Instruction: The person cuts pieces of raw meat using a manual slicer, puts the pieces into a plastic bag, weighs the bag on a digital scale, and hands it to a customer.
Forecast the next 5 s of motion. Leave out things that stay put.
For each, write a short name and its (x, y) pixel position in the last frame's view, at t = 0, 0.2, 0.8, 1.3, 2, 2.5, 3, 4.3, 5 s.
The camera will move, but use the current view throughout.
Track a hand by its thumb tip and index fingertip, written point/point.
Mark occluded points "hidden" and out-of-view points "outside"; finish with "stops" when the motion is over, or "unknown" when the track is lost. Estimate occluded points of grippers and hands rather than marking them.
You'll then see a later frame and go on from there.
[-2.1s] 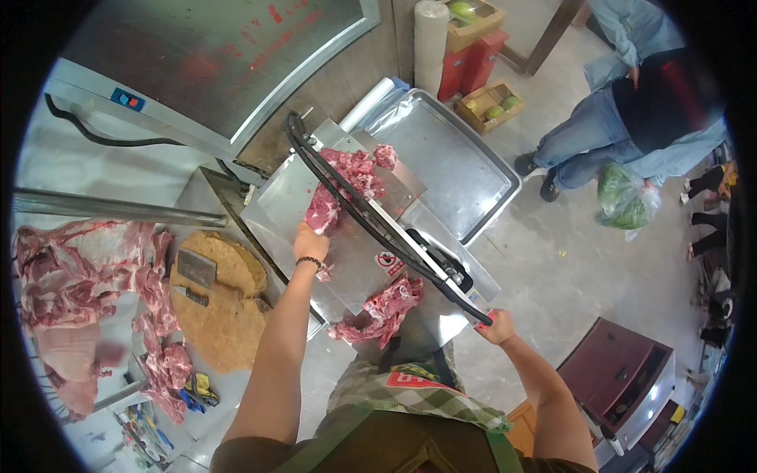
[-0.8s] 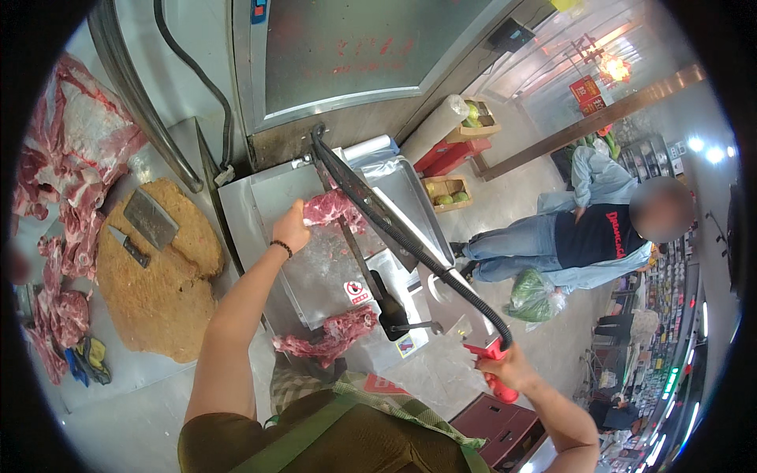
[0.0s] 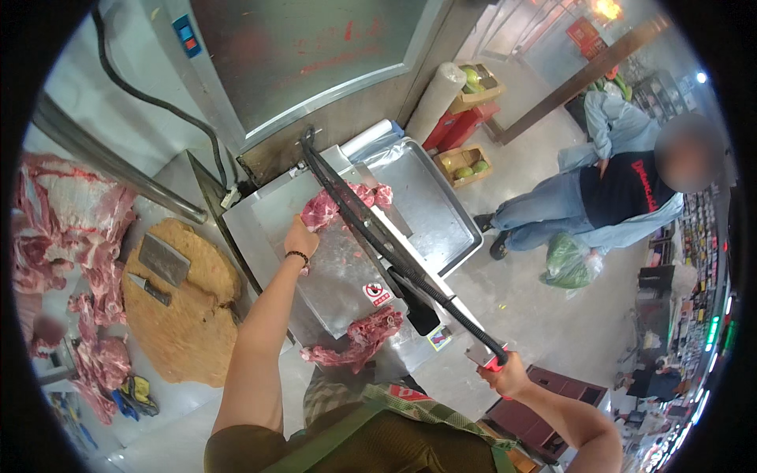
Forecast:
meat slicer blade arm with red handle: (400, 251) (380, 257) (364, 262) (382, 256) (422, 240) (416, 239) (369, 259) (402, 252) (425, 233)
thick piece of raw pork on the bone: (322, 209) (316, 216) (321, 251) (307, 264) (342, 212) (327, 202) (314, 218) (330, 248) (341, 202)
left hand: (311, 232)/(303, 220) (309, 238)/(301, 225) (321, 275)/(320, 271) (301, 288)/(289, 274) (324, 230)/(318, 218) (322, 215)/(312, 206) (313, 233)/(303, 221) (312, 274)/(312, 256) (315, 223)/(312, 201)
right hand: (480, 372)/(483, 366) (460, 365)/(462, 355) (436, 355)/(442, 351) (453, 361)/(458, 357) (513, 362)/(518, 356) (505, 365)/(507, 356) (447, 366)/(451, 359) (481, 366)/(486, 368) (521, 356)/(526, 356)

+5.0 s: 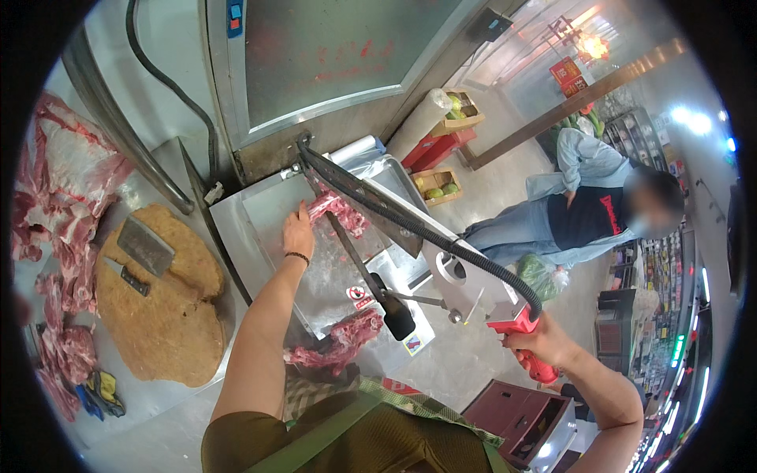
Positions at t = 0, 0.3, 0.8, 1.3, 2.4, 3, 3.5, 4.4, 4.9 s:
meat slicer blade arm with red handle: (426, 236) (396, 249) (352, 264) (345, 264) (409, 239) (411, 243) (360, 263) (362, 261) (396, 250)
thick piece of raw pork on the bone: (331, 207) (323, 212) (317, 232) (325, 246) (316, 205) (315, 208) (304, 217) (305, 226) (325, 222)
left hand: (304, 225)/(304, 203) (304, 230)/(302, 211) (310, 251)/(307, 234) (319, 264)/(314, 252) (312, 210)/(309, 204) (311, 209)/(309, 211) (301, 219)/(296, 221) (293, 236)/(294, 231) (311, 230)/(315, 224)
right hand: (509, 343)/(512, 343) (472, 364)/(475, 365) (418, 362)/(426, 360) (414, 361)/(421, 355) (491, 357)/(496, 358) (493, 355)/(496, 353) (427, 366)/(431, 361) (425, 363)/(429, 360) (472, 362)/(477, 363)

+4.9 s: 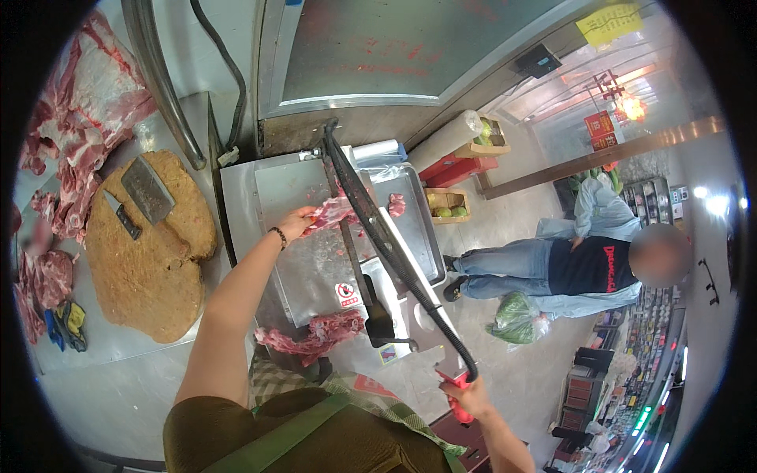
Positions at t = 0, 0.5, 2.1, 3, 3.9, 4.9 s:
meat slicer blade arm with red handle: (396, 258) (432, 247) (353, 263) (411, 251) (370, 264) (348, 259)
thick piece of raw pork on the bone: (331, 213) (332, 190) (307, 236) (329, 188) (320, 196) (313, 197)
left hand: (316, 217)/(322, 212) (320, 196)/(319, 195) (293, 238)/(291, 235) (326, 194)/(329, 187) (319, 191)/(322, 193) (313, 195)/(313, 193)
right hand: (444, 386)/(449, 388) (489, 374)/(492, 373) (391, 376)/(396, 375) (466, 385)/(471, 383) (419, 391)/(421, 384) (390, 378)/(396, 376)

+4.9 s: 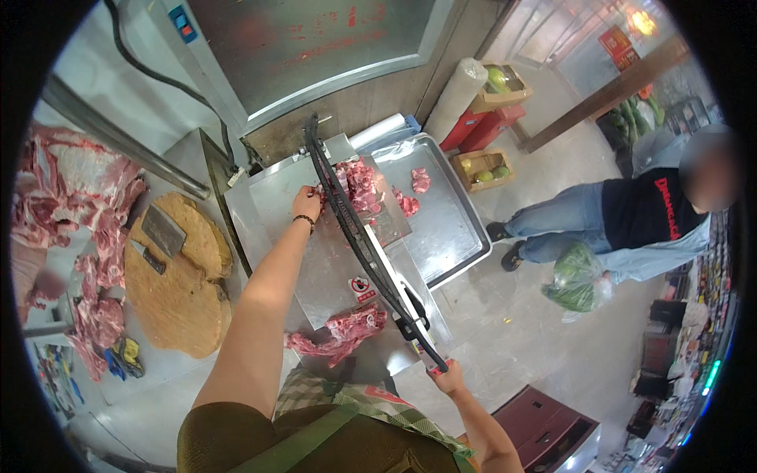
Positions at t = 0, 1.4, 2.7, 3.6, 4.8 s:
meat slicer blade arm with red handle: (371, 251) (415, 259) (423, 271) (403, 248) (366, 250)
strip of raw pork ribs: (356, 320) (354, 323) (353, 298) (324, 189) (318, 216)
left hand: (319, 193)/(320, 191) (325, 343)/(326, 334) (336, 314)/(330, 300) (314, 199)/(314, 195) (316, 222)/(312, 224)
right hand: (429, 372)/(437, 370) (470, 390)/(479, 383) (466, 387)/(472, 383) (472, 394)/(480, 392) (424, 369)/(431, 365)

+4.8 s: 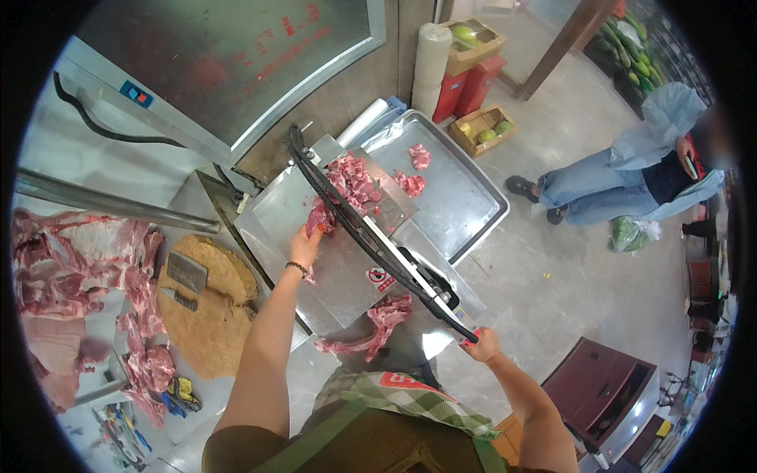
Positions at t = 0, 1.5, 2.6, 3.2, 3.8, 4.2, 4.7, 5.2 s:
meat slicer blade arm with red handle: (376, 240) (388, 218) (380, 242) (382, 240) (397, 233) (383, 212) (395, 217) (386, 238)
strip of raw pork ribs: (319, 220) (323, 194) (311, 208) (319, 224) (324, 220) (327, 185) (320, 184) (308, 193)
left hand: (319, 227)/(317, 229) (317, 201)/(321, 200) (301, 198)/(308, 207) (316, 235)/(310, 233) (304, 233)/(301, 231) (308, 194)/(306, 192) (304, 194)/(303, 192) (303, 202)/(299, 203)
right hand: (461, 344)/(469, 338) (498, 365)/(504, 368) (465, 345)/(472, 339) (464, 344)/(475, 340) (489, 359)/(495, 360) (496, 369)/(503, 366) (496, 367)/(502, 357) (471, 346)/(476, 340)

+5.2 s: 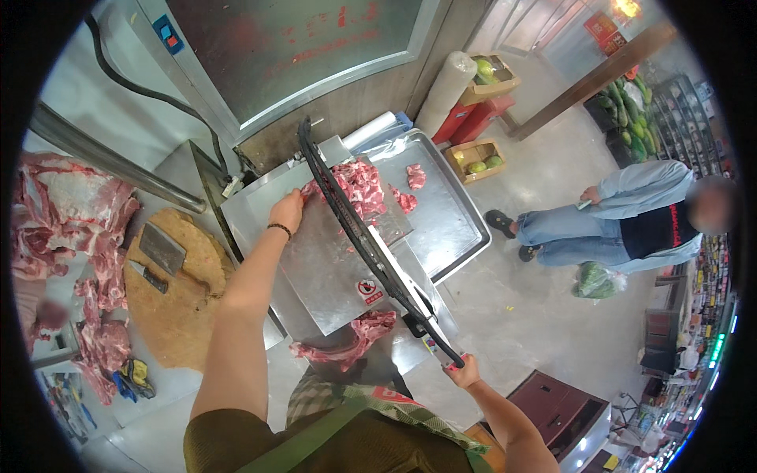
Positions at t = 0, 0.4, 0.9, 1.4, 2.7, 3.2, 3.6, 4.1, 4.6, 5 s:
meat slicer blade arm with red handle: (376, 251) (369, 254) (383, 248) (408, 247) (385, 251) (368, 250) (377, 251) (398, 246) (413, 234) (412, 236)
strip of raw pork ribs: (310, 190) (316, 221) (318, 216) (349, 227) (319, 207) (320, 220) (315, 223) (351, 250) (339, 193) (335, 192)
left hand: (303, 199)/(298, 199) (315, 232)/(317, 238) (307, 227)/(303, 230) (331, 227)/(335, 238) (320, 196)/(322, 205) (319, 222)/(322, 223) (302, 231)/(307, 224) (336, 246)/(344, 240) (331, 198)/(332, 191) (330, 196)/(332, 190)
right hand: (444, 367)/(449, 361) (431, 362)/(441, 360) (447, 367)/(455, 366) (482, 382)/(487, 384) (457, 377)/(461, 369) (432, 363)/(443, 360) (441, 362)/(445, 357) (469, 379)/(473, 374) (503, 385)/(508, 379) (495, 387)/(501, 378)

